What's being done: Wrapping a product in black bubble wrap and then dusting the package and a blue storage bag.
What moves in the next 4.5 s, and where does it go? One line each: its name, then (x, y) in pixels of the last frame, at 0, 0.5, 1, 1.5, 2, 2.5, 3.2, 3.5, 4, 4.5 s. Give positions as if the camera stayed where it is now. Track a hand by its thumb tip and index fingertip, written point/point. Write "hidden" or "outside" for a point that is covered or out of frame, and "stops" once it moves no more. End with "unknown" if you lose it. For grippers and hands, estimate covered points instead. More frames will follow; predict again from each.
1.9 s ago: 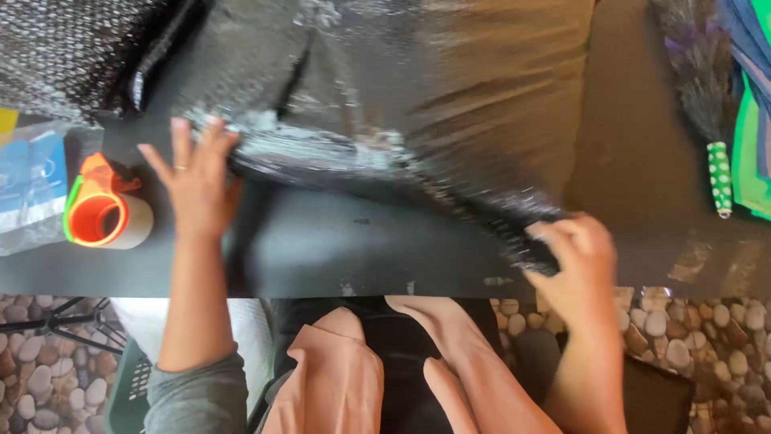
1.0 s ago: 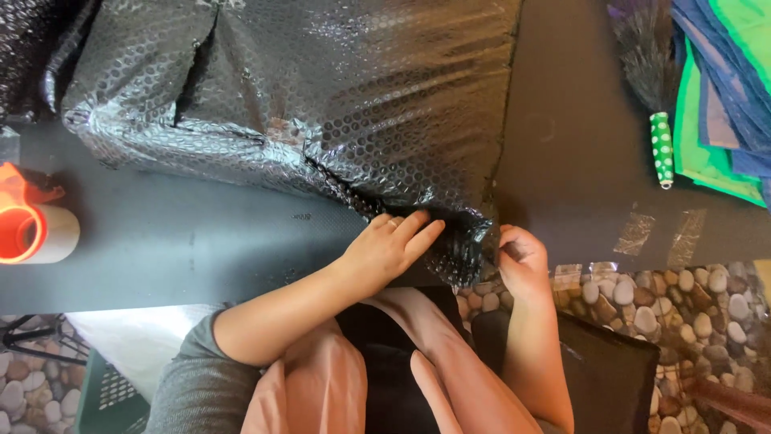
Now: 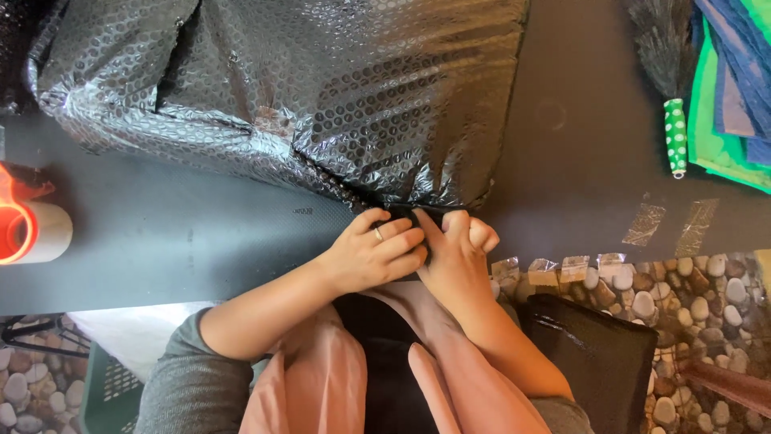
black bubble-wrapped package: (289, 96) (288, 86) (295, 81) (300, 86) (357, 96) (292, 91) (287, 83) (288, 86) (285, 71) (259, 91)
short strip of clear tape: (611, 265) (611, 265) (611, 265) (611, 265) (611, 265) (636, 253) (417, 189) (417, 188) (428, 193) (428, 193)
left hand: (426, 252)/(419, 254) (451, 223)/(454, 214) (451, 211)/(453, 203) (451, 244)/(460, 214) (473, 259)/(482, 218) (467, 269)/(484, 228) (464, 273)/(472, 237) (463, 274)/(471, 246) (318, 277)/(320, 269) (271, 278)/(262, 263)
right hand: (422, 249)/(415, 214) (434, 227)/(445, 232) (452, 215)/(473, 208) (473, 210)/(483, 199) (622, 282)/(600, 279) (632, 262)/(637, 265) (423, 187)/(427, 172) (431, 195)/(415, 167) (425, 199)/(449, 179) (344, 259)/(343, 252)

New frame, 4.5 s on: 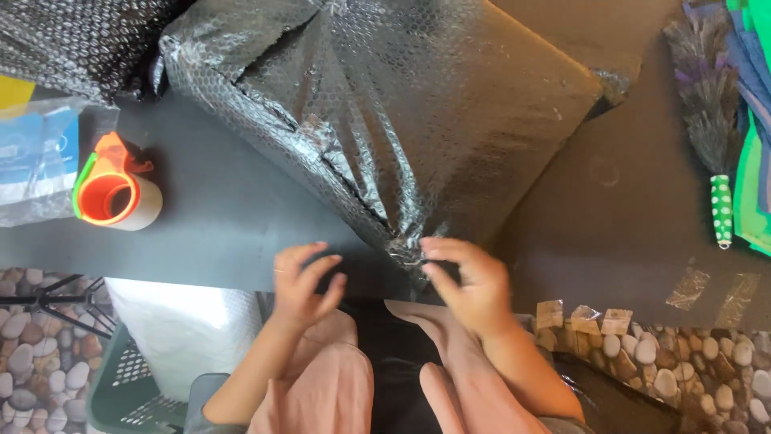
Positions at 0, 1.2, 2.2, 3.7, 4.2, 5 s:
black bubble-wrapped package: (385, 108) (424, 129) (405, 144) (409, 142) (405, 139) (392, 129)
left hand: (341, 275)/(338, 259) (230, 206)/(204, 179) (356, 242)/(312, 261) (390, 260)/(397, 195) (399, 308)/(402, 238) (458, 225)/(505, 211)
right hand: (424, 265)/(428, 256) (426, 267)/(461, 283) (586, 247)/(602, 252) (425, 222)/(429, 233) (450, 190)/(471, 172) (630, 214)/(626, 197)

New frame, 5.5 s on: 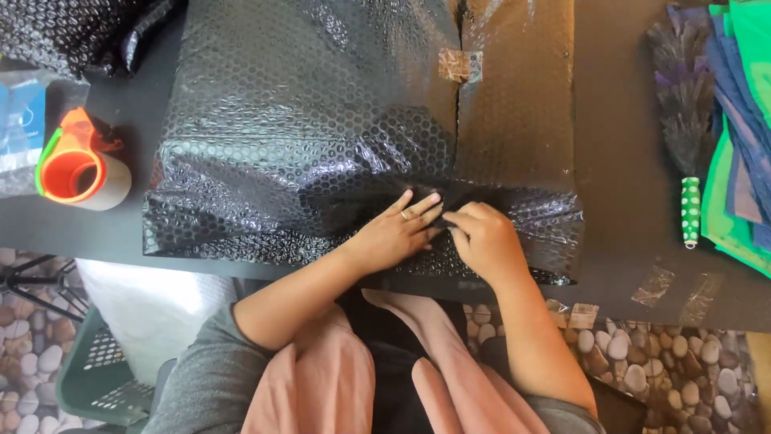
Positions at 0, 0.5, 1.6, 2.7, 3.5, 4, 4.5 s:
black bubble-wrapped package: (367, 127) (372, 124) (373, 124) (375, 116) (379, 111) (378, 108) (379, 98)
left hand: (432, 246)/(439, 228) (342, 198)/(353, 184) (352, 231)/(356, 221) (343, 228)/(356, 188) (355, 151)/(356, 146) (354, 149)/(356, 142) (393, 205)/(401, 182)
right hand: (455, 225)/(446, 215) (443, 227)/(446, 198) (435, 226)/(464, 213) (455, 197)/(447, 197) (457, 173)/(468, 165) (400, 197)/(404, 166) (399, 182)/(402, 148)

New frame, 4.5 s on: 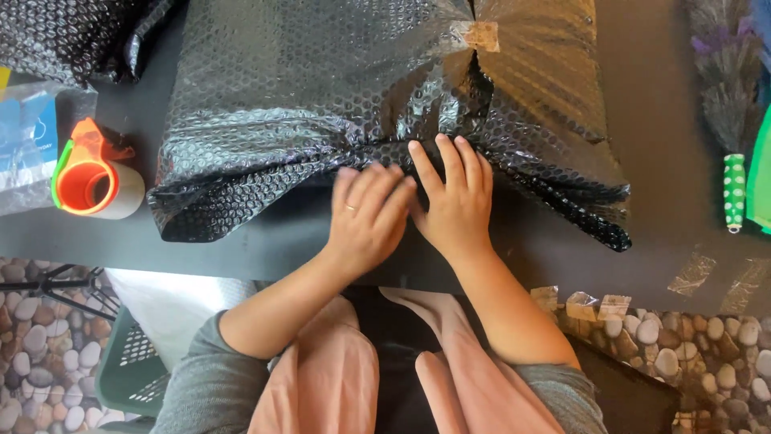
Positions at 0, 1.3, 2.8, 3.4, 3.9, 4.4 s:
black bubble-wrapped package: (385, 90) (386, 114) (363, 76) (392, 68) (425, 67) (432, 78)
short strip of clear tape: (614, 307) (623, 305) (375, 134) (432, 127) (483, 120) (483, 120)
left hand: (405, 204)/(413, 180) (393, 183)/(383, 151) (365, 173)/(362, 140) (263, 211)/(236, 188) (317, 281)/(304, 238) (287, 274)/(247, 265)
right hand: (411, 179)/(412, 144) (625, 317)/(625, 315) (387, 146)/(364, 84) (359, 182)/(361, 145) (464, 174)/(459, 128) (361, 227)/(345, 227)

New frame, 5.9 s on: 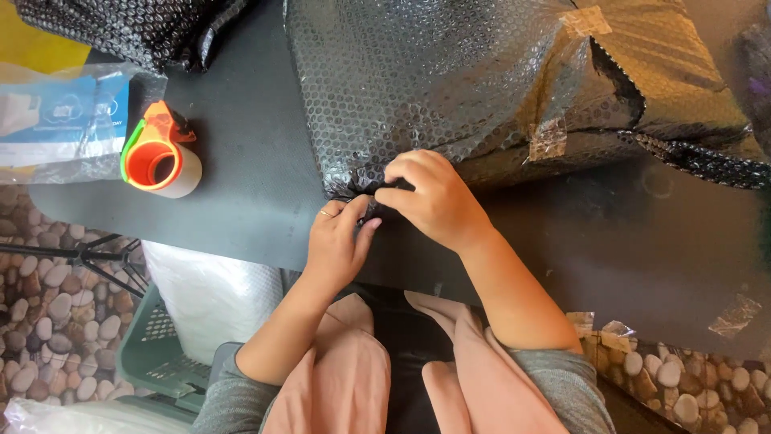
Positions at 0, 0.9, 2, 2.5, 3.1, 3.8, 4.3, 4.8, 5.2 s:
black bubble-wrapped package: (500, 84) (493, 97) (432, 112) (477, 102) (472, 64) (486, 59) (494, 69) (478, 70) (432, 99)
short strip of clear tape: (618, 335) (618, 335) (624, 335) (564, 274) (361, 169) (363, 163) (249, 66) stops
left hand: (376, 219)/(369, 201) (356, 179)/(348, 186) (348, 180)/(344, 179) (350, 180)/(346, 181) (353, 174)/(344, 179) (355, 173)/(348, 178) (372, 197)/(358, 169) (346, 181)/(349, 138) (373, 202)/(362, 149)
right hand: (384, 185)/(379, 194) (506, 206)/(510, 197) (623, 339)/(629, 345) (577, 285)/(583, 291) (379, 163)/(380, 159) (359, 174)/(368, 148) (388, 174)/(403, 124) (639, 255)/(642, 252) (539, 293)/(550, 285)

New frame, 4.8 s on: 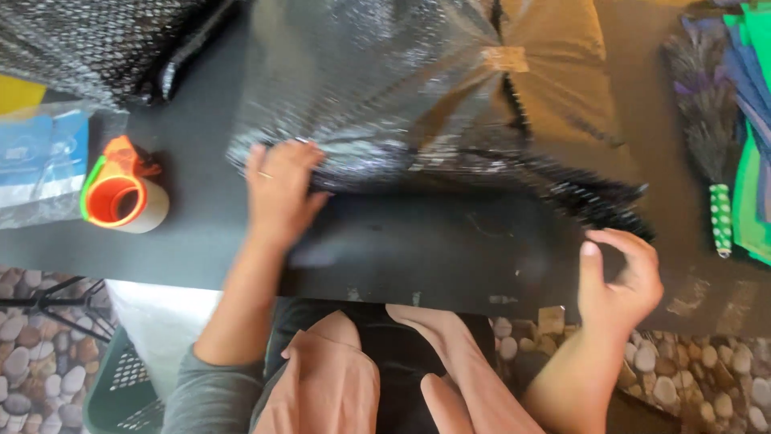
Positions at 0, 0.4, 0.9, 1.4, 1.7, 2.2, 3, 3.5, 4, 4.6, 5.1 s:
black bubble-wrapped package: (434, 84) (394, 114) (391, 129) (394, 131) (392, 135) (391, 122) (391, 133) (422, 150) (399, 147) (379, 134) (389, 107)
short strip of clear tape: (551, 319) (551, 319) (551, 319) (551, 319) (551, 319) (551, 319) (551, 319) (551, 319) (562, 314) (534, 252) (468, 216)
left hand: (319, 197)/(318, 155) (346, 215)/(332, 164) (443, 266)/(454, 264) (436, 287)/(433, 291) (483, 263)/(476, 266) (488, 243)/(494, 230) (489, 289)/(503, 241) (507, 284)/(504, 237) (509, 275)/(501, 235) (493, 264)/(501, 233) (489, 272)/(500, 242)
right hand: (595, 240)/(596, 237) (512, 287)/(521, 278) (505, 301)/(505, 296) (462, 283)/(460, 250) (460, 272)/(461, 273) (488, 251)/(534, 248) (632, 301)/(645, 304) (558, 321)/(560, 325) (568, 331)/(564, 332) (537, 254)/(562, 254) (478, 215)/(484, 194)

